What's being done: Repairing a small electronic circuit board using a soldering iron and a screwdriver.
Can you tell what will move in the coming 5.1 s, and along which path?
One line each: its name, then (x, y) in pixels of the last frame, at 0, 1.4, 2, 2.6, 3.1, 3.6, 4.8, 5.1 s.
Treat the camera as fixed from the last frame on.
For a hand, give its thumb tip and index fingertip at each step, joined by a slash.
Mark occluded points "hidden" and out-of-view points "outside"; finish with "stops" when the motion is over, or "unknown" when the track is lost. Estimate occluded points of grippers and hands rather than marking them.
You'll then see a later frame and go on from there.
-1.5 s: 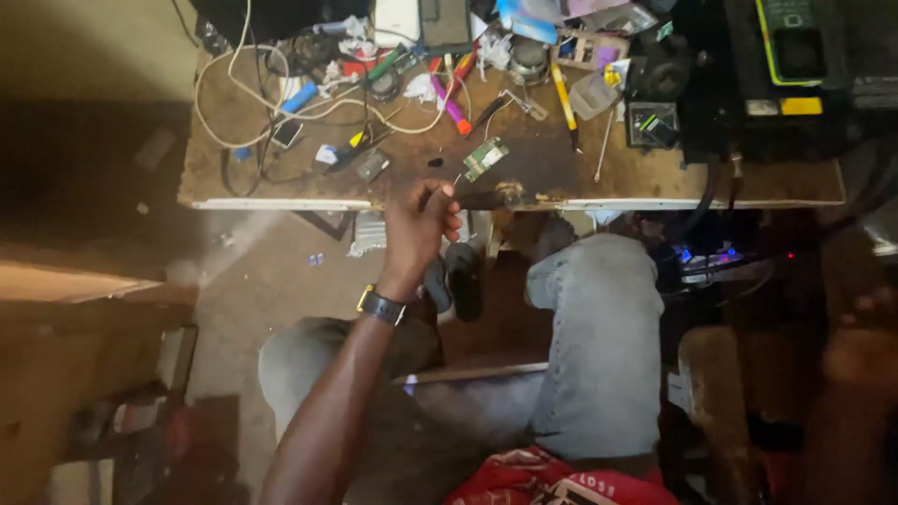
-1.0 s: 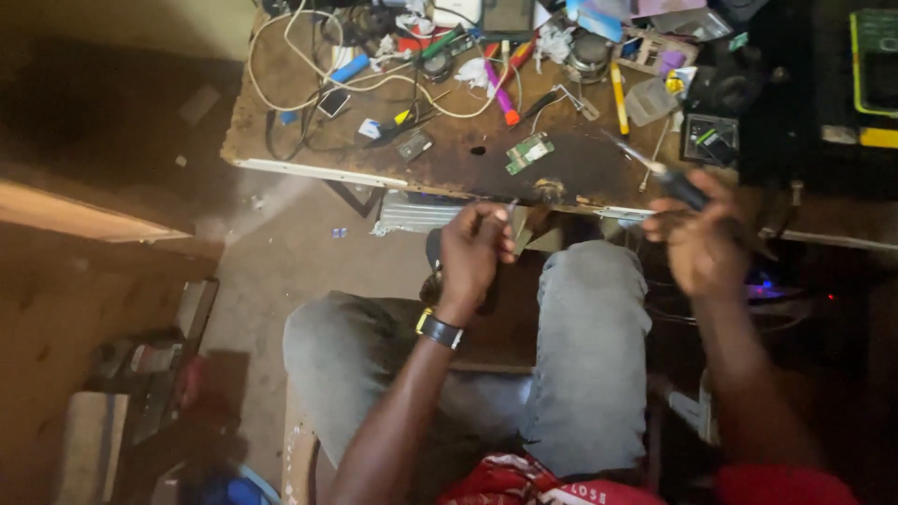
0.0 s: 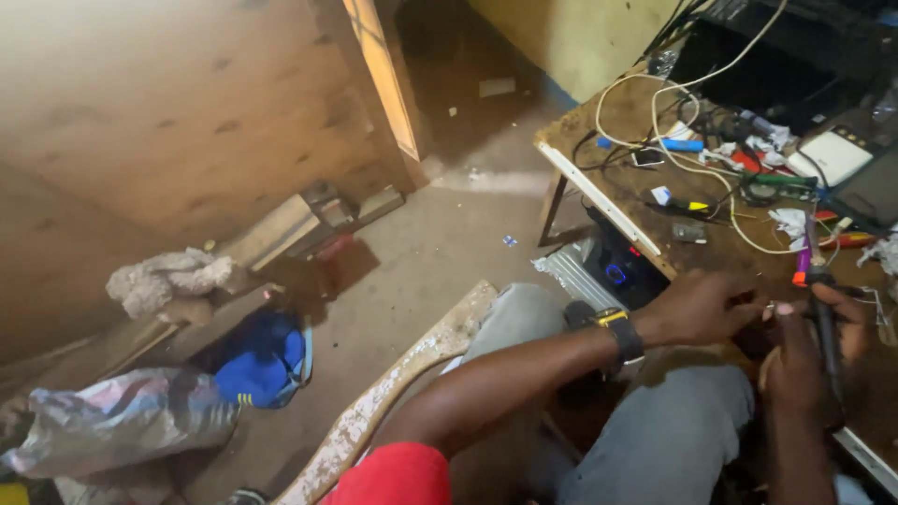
black-handled soldering iron: (824, 320) (846, 375) (823, 347) (835, 405) (845, 394) (859, 343) (845, 348) (863, 427)
small green circuit board: (789, 319) (789, 319) (789, 319) (789, 319) (799, 322) (806, 317) stops
tiny component with two wire leads: hidden hidden (786, 326) (767, 316) (786, 333) (793, 344) (765, 324) (763, 322)
left hand: (759, 307)/(757, 308) (797, 351)/(784, 349) (767, 329)/(774, 325) (754, 317)/(754, 316) (777, 331)/(772, 331) (784, 341)/(780, 346) (754, 327)/(753, 324) (755, 324)/(754, 321)
right hand: (789, 303)/(820, 294) (819, 361)/(829, 340) (793, 338)/(811, 327) (815, 403)/(832, 394) (821, 387)/(834, 378) (839, 341)/(852, 326) (831, 349)/(835, 333) (855, 437)/(875, 426)

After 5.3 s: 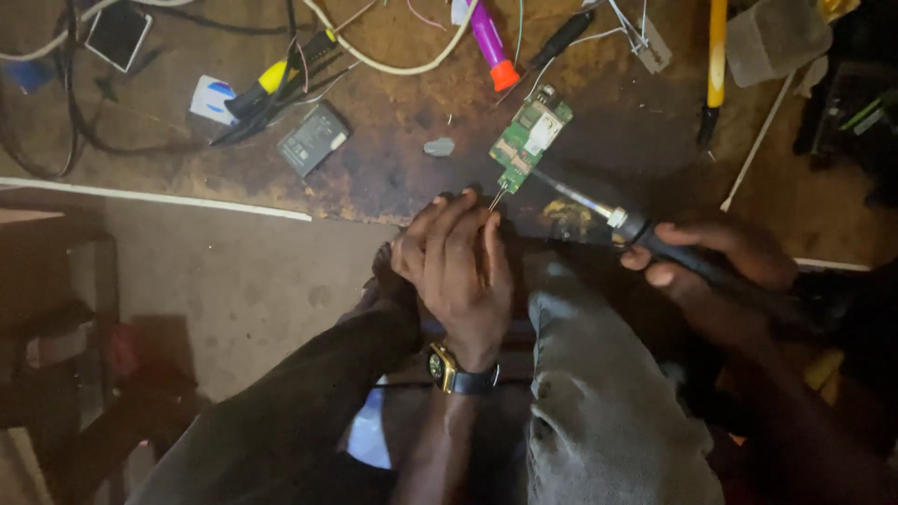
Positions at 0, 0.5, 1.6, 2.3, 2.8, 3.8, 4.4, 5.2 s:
black-handled soldering iron: (662, 247) (646, 258) stops
right hand: (652, 273)/(665, 234) (631, 275)/(639, 249) (624, 278)/(626, 252) (628, 269)/(635, 243) (629, 269)/(633, 246) stops

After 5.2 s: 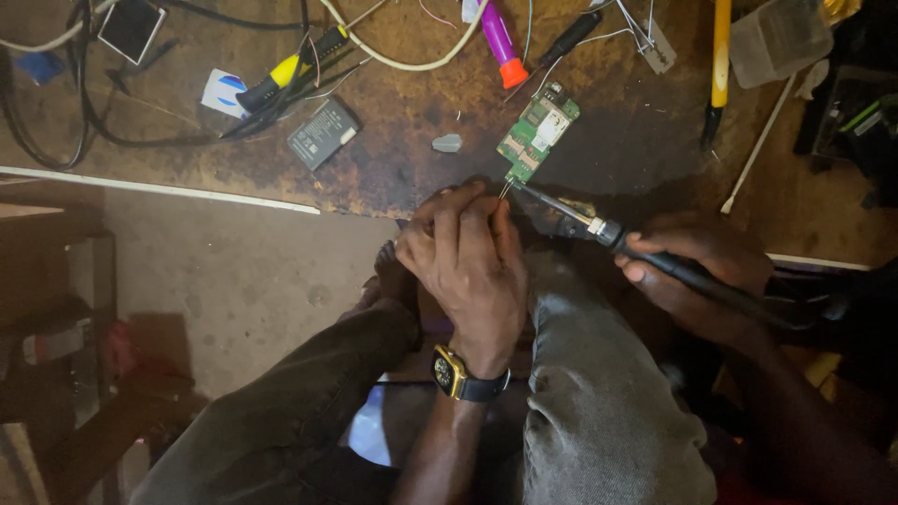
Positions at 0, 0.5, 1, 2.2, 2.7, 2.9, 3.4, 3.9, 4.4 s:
tiny component with two wire leads: (504, 191) (504, 192) (505, 190) (505, 190) (503, 191) (505, 188) (496, 191) (462, 182) (444, 186)
left hand: (499, 201)/(497, 204) (498, 201)/(494, 204) (498, 204)/(492, 202) (497, 202)/(491, 205) (497, 203)/(491, 208) (501, 204)/(490, 205) (491, 207)/(482, 207) (450, 200)/(440, 196) (429, 192)/(425, 175)

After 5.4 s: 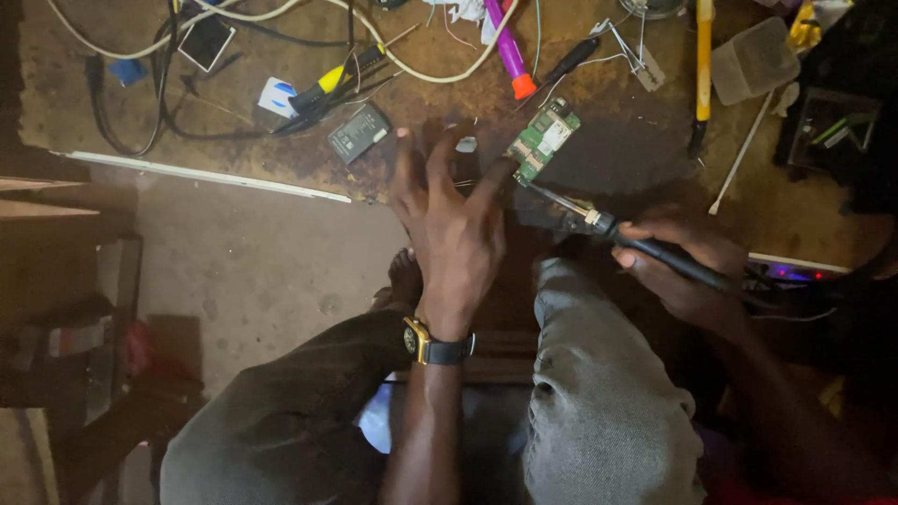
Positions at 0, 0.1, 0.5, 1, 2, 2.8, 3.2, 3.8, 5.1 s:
left hand: (495, 183)/(513, 159) (492, 171)/(516, 154) (497, 166)/(514, 151) (523, 157)/(513, 165) (524, 153)/(514, 140) (524, 151)/(517, 137) (527, 156)/(519, 131) (518, 145)/(505, 135) (520, 145)/(488, 124)

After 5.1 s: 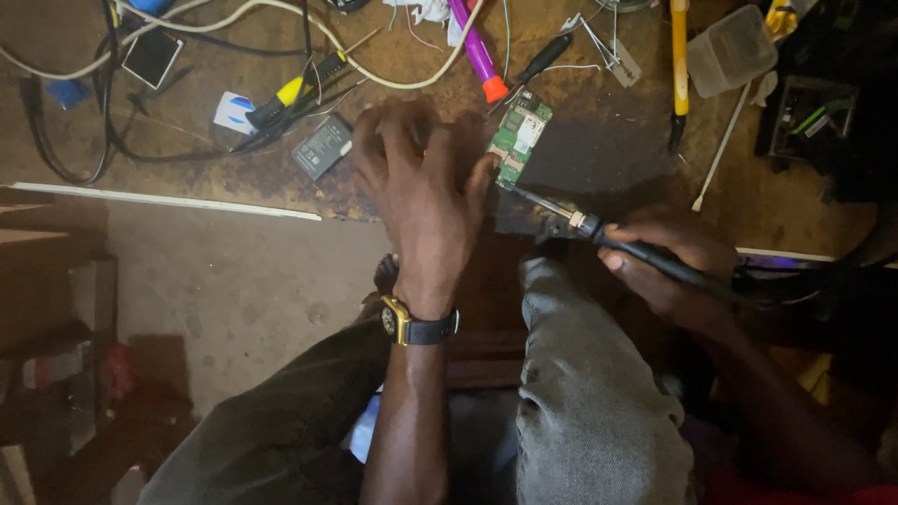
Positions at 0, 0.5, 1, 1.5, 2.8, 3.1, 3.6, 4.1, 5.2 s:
right hand: (606, 255)/(602, 249) (609, 254)/(609, 236) stops

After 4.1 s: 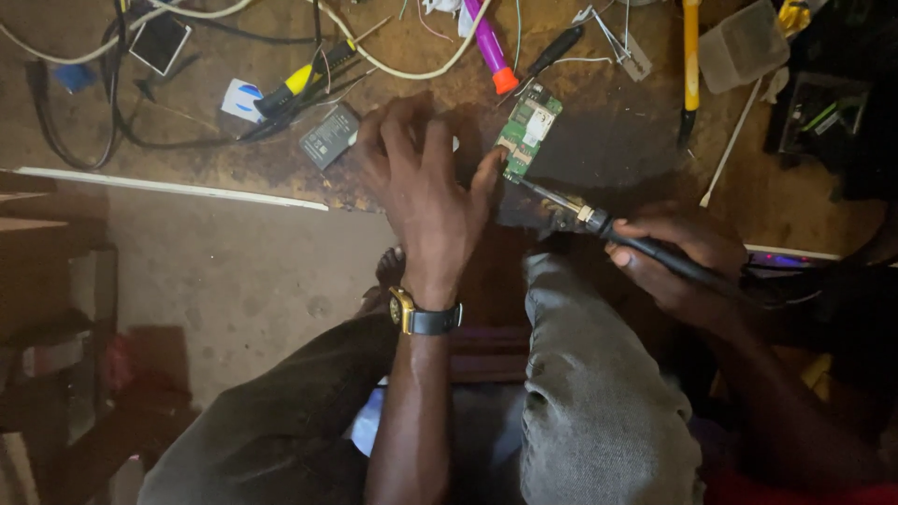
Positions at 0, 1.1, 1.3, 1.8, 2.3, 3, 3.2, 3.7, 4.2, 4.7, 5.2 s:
black-handled soldering iron: (630, 240) (630, 238) (630, 239) (631, 240) (630, 239) (629, 240) (631, 239) (658, 231) (641, 212) (523, 218) (603, 282)
left hand: (502, 144)/(456, 132) (504, 141)/(464, 118) (505, 143)/(462, 122) (505, 143)/(457, 127) (503, 144)/(462, 120) (504, 142)/(460, 123) (503, 144)/(454, 124) (450, 164)/(454, 143) (628, 278)/(634, 304) (593, 251)/(607, 256) (642, 286)/(633, 298)
right hand: (616, 250)/(616, 231) (614, 251)/(616, 230) (614, 250)/(612, 232) (616, 250)/(616, 229) (615, 251)/(618, 229) (612, 250)/(611, 232) (615, 247)/(616, 232) (649, 245)/(662, 220) (696, 310)/(661, 211) (642, 339)/(586, 273) (725, 351)/(715, 330)

